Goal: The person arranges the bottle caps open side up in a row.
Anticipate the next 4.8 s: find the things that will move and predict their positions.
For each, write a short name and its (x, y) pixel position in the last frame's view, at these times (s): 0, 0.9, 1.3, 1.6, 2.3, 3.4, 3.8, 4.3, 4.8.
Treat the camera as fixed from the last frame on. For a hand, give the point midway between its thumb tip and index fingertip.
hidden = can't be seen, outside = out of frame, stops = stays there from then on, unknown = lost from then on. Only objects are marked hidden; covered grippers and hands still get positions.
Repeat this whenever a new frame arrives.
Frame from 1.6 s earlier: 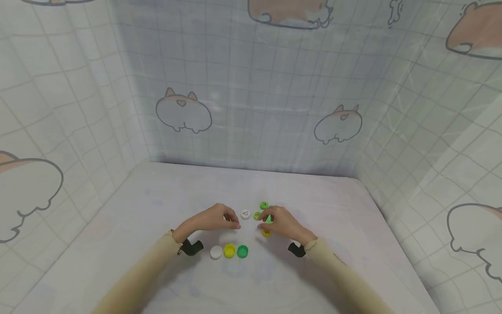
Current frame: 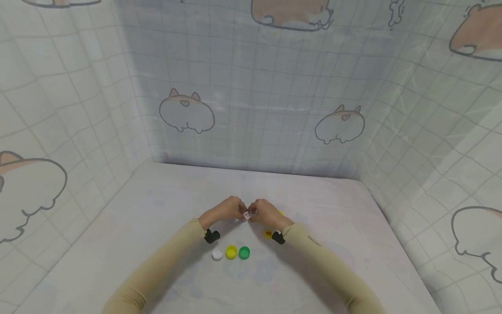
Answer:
white bottle cap: (247, 215) (248, 215) (248, 215) (247, 214) (249, 211) (250, 209) stops
left hand: (239, 219) (240, 220) (240, 219) (240, 219) (242, 216) (242, 211) stops
right hand: (241, 218) (241, 219) (242, 218) (241, 218) (243, 215) (244, 211) (244, 206) (246, 204) (245, 209)

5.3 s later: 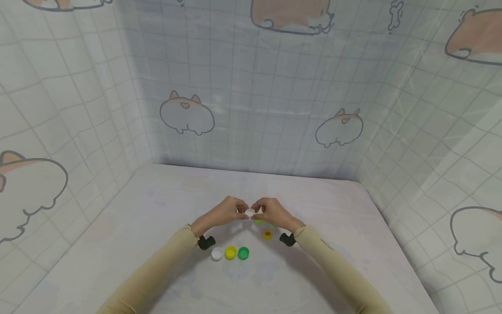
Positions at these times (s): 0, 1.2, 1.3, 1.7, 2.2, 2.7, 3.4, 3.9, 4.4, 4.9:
white bottle cap: (250, 212) (258, 221) (258, 223) (257, 236) (258, 246) (257, 250) stops
left hand: (242, 217) (251, 226) (250, 229) (249, 241) (249, 251) (248, 255) (248, 256) (250, 251) (253, 241) (253, 229)
right hand: (244, 216) (252, 226) (253, 228) (252, 241) (251, 250) (252, 254) (250, 255) (251, 249) (253, 240) (256, 224)

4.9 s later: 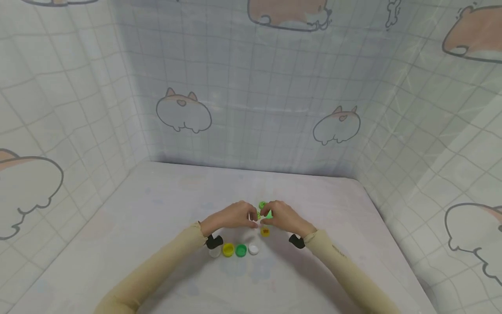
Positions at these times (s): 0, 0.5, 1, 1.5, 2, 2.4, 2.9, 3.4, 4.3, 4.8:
left hand: (250, 227) (250, 213) (250, 217) (248, 220) (249, 219) (248, 220) (249, 220) (248, 219) (250, 211) (249, 209)
right hand: (254, 222) (253, 210) (252, 212) (250, 218) (250, 219) (250, 219) (250, 219) (249, 219) (250, 210) (251, 210)

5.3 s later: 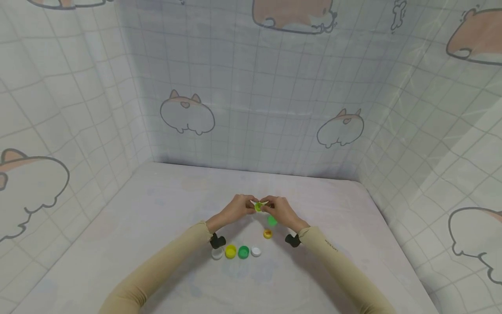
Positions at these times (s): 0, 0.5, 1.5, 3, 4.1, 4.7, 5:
lime green bottle cap: (259, 207) (258, 209) (259, 216) (269, 235) (271, 249) stops
left hand: (251, 209) (250, 213) (251, 219) (261, 242) (261, 256) stops
right hand: (253, 208) (253, 213) (253, 219) (264, 240) (265, 253) stops

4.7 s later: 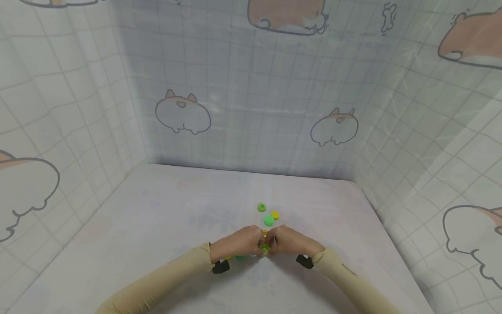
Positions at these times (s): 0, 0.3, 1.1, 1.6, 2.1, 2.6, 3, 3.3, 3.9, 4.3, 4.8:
left hand: (254, 256) (255, 257) (259, 240) (252, 228) (252, 231) (252, 234) stops
right hand: (259, 253) (260, 253) (261, 239) (261, 225) (258, 229) (257, 235) stops

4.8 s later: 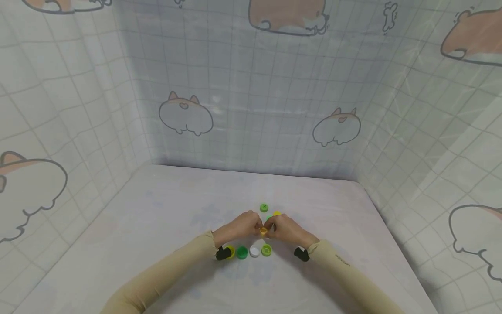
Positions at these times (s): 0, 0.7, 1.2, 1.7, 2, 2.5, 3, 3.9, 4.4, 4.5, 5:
left hand: (255, 235) (255, 233) (256, 230) (256, 228) (257, 223) (257, 225) (257, 226) (255, 228) (258, 230) (259, 230) (266, 238)
right hand: (257, 235) (258, 232) (257, 229) (256, 226) (257, 224) (258, 221) (257, 223) (257, 227) (259, 229) (260, 229) (268, 237)

